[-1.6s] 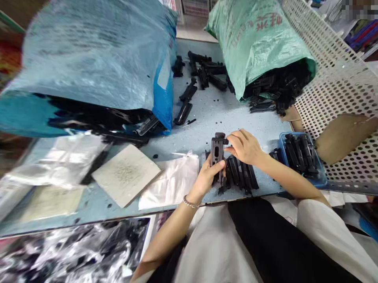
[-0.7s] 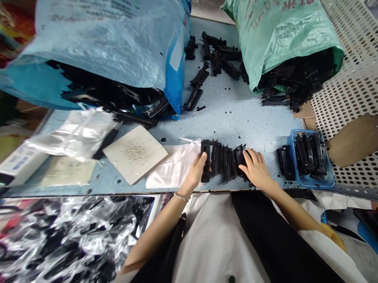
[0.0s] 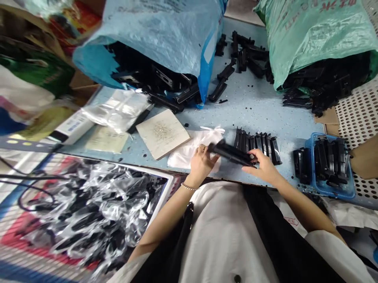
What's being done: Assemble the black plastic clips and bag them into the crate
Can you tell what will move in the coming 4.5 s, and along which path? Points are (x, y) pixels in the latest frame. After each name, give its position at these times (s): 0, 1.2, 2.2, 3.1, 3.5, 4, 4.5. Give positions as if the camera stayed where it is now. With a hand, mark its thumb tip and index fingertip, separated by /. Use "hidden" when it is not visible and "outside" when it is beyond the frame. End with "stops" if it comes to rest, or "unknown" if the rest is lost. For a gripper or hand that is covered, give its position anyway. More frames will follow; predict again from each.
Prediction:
black plastic clip pair: (232, 153) (218, 158) (77, 190) hidden hidden hidden hidden
black plastic clip pair: (242, 141) (242, 141) (238, 145) (221, 156) (212, 160) (197, 160) (110, 181)
small clear plastic bag: hidden (206, 147) (84, 187) hidden hidden hidden hidden
small clear plastic bag: hidden hidden hidden (205, 154) (202, 151) (199, 155) (113, 181)
left hand: (217, 153)/(216, 156) (199, 147)/(207, 137) (84, 186)/(87, 185) (202, 150)/(206, 149) (196, 154)/(202, 142) (210, 186)/(215, 173) (121, 174)/(118, 179)
right hand: (242, 167)/(245, 156) (230, 163)/(227, 173) (239, 151)/(244, 147) (229, 169)/(229, 167) (223, 170)/(218, 170) (216, 174)/(213, 169) (250, 157)/(255, 154)

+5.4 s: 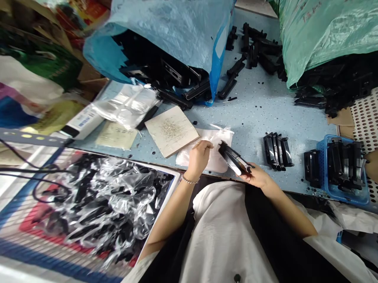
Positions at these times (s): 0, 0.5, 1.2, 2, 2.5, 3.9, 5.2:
black plastic clip pair: (234, 159) (228, 153) (118, 174) hidden hidden hidden hidden
black plastic clip pair: (272, 150) (272, 150) (272, 152) (247, 148) (231, 157) (84, 199) hidden
black plastic clip pair: (285, 152) (285, 152) (285, 152) (285, 152) (285, 152) (283, 152) (233, 158)
small clear plastic bag: (213, 152) (225, 147) (120, 171) hidden hidden hidden hidden
small clear plastic bag: hidden hidden hidden (213, 150) (215, 148) (86, 197) hidden
left hand: (210, 148)/(214, 148) (228, 171)/(239, 156) (125, 171)/(124, 172) (214, 150)/(216, 149) (218, 160)/(228, 148) (107, 190)/(93, 196) (209, 150)/(215, 144)
right hand: (240, 167)/(240, 168) (230, 161)/(231, 162) (275, 145)/(267, 136) (246, 160)/(246, 162) (232, 164)/(231, 165) (284, 151)/(287, 146) (236, 166)/(230, 167)

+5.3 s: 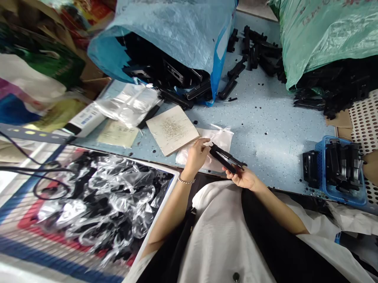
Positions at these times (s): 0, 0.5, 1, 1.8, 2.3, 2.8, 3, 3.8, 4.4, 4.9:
black plastic clip pair: (227, 159) (223, 161) (220, 153) hidden hidden hidden hidden hidden hidden hidden
black plastic clip pair: (227, 89) (227, 89) (227, 89) (227, 89) (244, 109) (261, 129) (264, 124) (267, 143) (261, 148) (281, 155)
black plastic clip pair: (237, 69) (237, 69) (237, 69) (237, 69) (245, 60) (223, 113) (223, 113) (223, 113) (223, 113) (258, 146)
small clear plastic bag: (211, 149) (210, 149) (221, 148) hidden hidden hidden hidden hidden hidden hidden
left hand: (206, 147)/(211, 142) (204, 148)/(212, 140) (232, 181)/(239, 169) (186, 169)/(190, 166) (242, 78)/(239, 64) (241, 121)/(255, 120) (243, 121)/(253, 110) (263, 141)/(259, 121) (245, 127)/(247, 121) (268, 128)/(272, 140)
right hand: (231, 166)/(225, 167) (229, 167)/(226, 169) (231, 171)/(231, 166) (246, 154)/(244, 154) (250, 147)/(248, 149) (262, 135)/(263, 128) (263, 136)/(261, 133) (274, 136)/(265, 148) (259, 163)/(264, 171) (280, 139)/(276, 137)

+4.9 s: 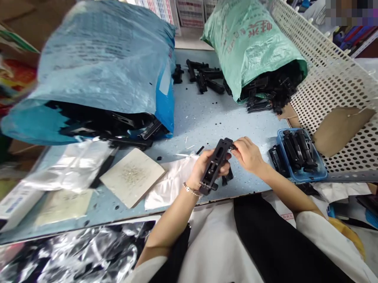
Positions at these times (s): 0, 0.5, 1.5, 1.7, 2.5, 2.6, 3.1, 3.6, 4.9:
black plastic clip pair: (215, 165) (210, 163) (206, 156) (213, 164) hidden hidden hidden (225, 157) (225, 157)
black plastic clip pair: hidden hidden hidden hidden (217, 155) (218, 159) (205, 160) (213, 167) hidden
left hand: (215, 148)/(226, 154) (212, 142)/(217, 155) (202, 148)/(208, 149) (208, 157)/(206, 151) (219, 150)/(216, 139) (220, 153)/(218, 144) (206, 152)/(199, 139) (212, 160)/(210, 152) (215, 151)/(208, 144)
right hand: (233, 151)/(231, 150) (222, 167)/(224, 168) (219, 163)/(220, 167) (251, 114)/(248, 107) (221, 149)/(227, 146) (219, 146)/(227, 148) (214, 170)/(218, 175) (237, 159)/(236, 157) (218, 146)/(222, 145)

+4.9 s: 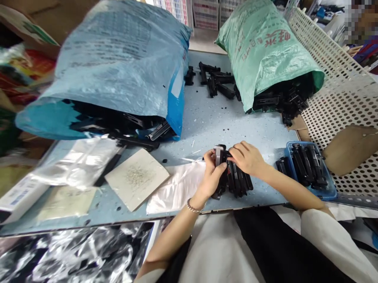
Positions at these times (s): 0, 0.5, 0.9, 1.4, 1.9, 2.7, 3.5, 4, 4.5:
black plastic clip pair: (220, 167) (213, 165) (199, 165) (219, 174) hidden hidden (226, 166) stops
black plastic clip pair: hidden hidden hidden hidden (225, 163) (217, 179) (208, 181) (220, 174) (217, 175)
left hand: (223, 163)/(216, 154) (216, 155)/(209, 152) (204, 156)/(199, 153) (217, 168)/(213, 156) (229, 156)/(229, 150) (222, 166)/(221, 165) (208, 171)/(212, 173) (217, 170)/(217, 165) (193, 184)/(194, 186)
right hand: (227, 158)/(230, 156) (217, 186)/(223, 187) (227, 154)/(226, 160) (269, 112)/(269, 110) (237, 157)/(234, 159) (232, 162)/(228, 159) (221, 199)/(224, 199) (225, 196)/(224, 179) (221, 190)/(219, 189)

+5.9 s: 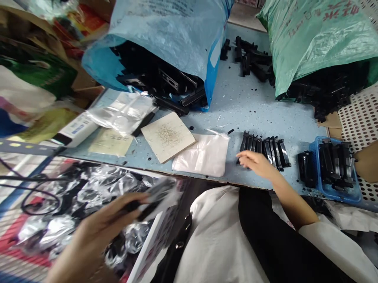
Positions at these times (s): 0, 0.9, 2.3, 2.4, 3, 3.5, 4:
black plastic clip pair: (258, 146) (258, 146) (255, 150) (256, 149) (250, 145) (236, 156) (231, 151)
black plastic clip pair: (246, 145) (246, 145) (77, 197) hidden hidden hidden hidden
small clear plastic bag: hidden (208, 154) (80, 195) hidden hidden hidden hidden
small clear plastic bag: hidden hidden hidden hidden (209, 154) (211, 152) (217, 150)
right hand: (238, 162)/(235, 162) (246, 154)/(242, 156) (259, 158)/(265, 157) (255, 159)/(263, 160) (249, 156)/(246, 160) (237, 167)/(233, 173) (232, 159)/(226, 164)

